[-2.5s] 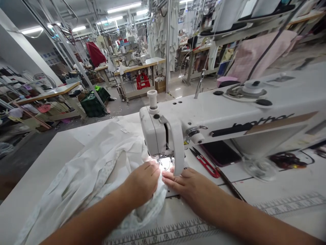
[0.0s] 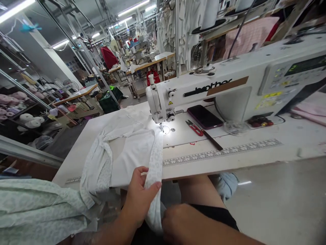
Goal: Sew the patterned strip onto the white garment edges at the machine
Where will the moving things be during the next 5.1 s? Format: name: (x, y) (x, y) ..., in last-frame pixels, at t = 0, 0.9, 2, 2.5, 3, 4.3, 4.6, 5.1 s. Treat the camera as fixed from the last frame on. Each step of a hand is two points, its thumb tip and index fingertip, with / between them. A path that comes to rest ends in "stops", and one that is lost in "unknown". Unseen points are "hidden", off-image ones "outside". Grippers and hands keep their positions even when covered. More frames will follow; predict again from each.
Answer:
white garment with patterned trim: (125, 153) (125, 166) (133, 149) (132, 142) (135, 145) (133, 139) (131, 145) (132, 142)
left hand: (161, 178)/(150, 171) (174, 230)/(158, 198) (167, 141)/(168, 143) (162, 132)/(164, 133) (165, 152)/(163, 137) (166, 143)/(171, 140) (170, 157)/(173, 146) (172, 163)/(178, 160)

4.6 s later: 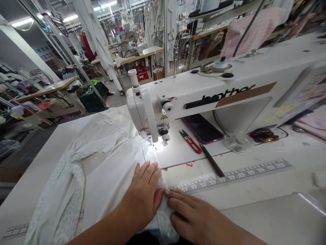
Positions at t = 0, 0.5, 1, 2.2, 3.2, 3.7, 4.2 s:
white garment with patterned trim: (104, 174) (106, 169) (105, 153) (104, 171) (110, 188) (102, 175) (102, 161)
left hand: (161, 188)/(164, 172) (163, 205)/(171, 196) (152, 169)/(158, 164) (151, 211)/(158, 197) (114, 179)/(116, 163) (167, 193)/(167, 178) (157, 166)/(160, 166)
right hand: (174, 222)/(171, 225) (183, 222)/(169, 213) (167, 185)/(160, 177) (175, 231)/(184, 244) outside outside/(172, 244) (177, 205)/(164, 206)

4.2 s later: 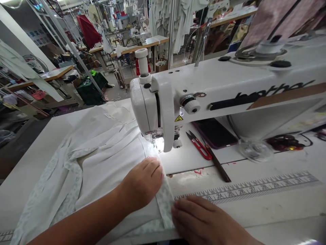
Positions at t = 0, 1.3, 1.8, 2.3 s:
white garment with patterned trim: (97, 167) (99, 145) (92, 134) (94, 135)
left hand: (162, 174)/(165, 173) (157, 169)/(163, 169) (148, 147)/(147, 149) (149, 145)/(150, 146)
right hand: (188, 229)/(169, 224) (169, 177)/(165, 177) (168, 162)/(172, 169) (173, 162)/(170, 167)

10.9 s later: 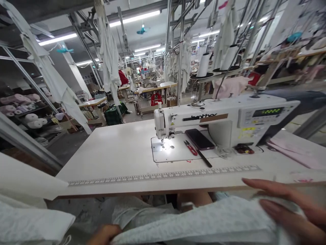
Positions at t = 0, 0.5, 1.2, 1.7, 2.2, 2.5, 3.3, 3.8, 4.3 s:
white garment with patterned trim: (152, 213) (164, 192) (150, 179) (137, 179) (148, 181) (148, 178) (152, 177) stops

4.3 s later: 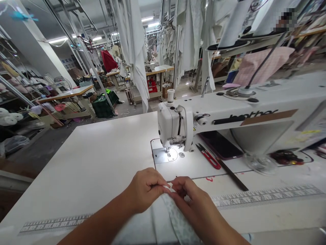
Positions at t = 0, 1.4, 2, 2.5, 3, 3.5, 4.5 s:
white garment with patterned trim: (155, 225) (158, 217) (161, 219) (159, 203) (159, 197) stops
left hand: (168, 187)/(169, 191) (163, 170)/(163, 175) (163, 176)/(170, 170) (164, 162)/(170, 163) (163, 163)/(170, 165) (163, 163)/(168, 169) (164, 164)/(171, 164)
right hand: (172, 191)/(171, 189) (173, 185)/(169, 172) (177, 201)/(172, 181) (172, 188)/(172, 168) (174, 186)/(172, 170) stops

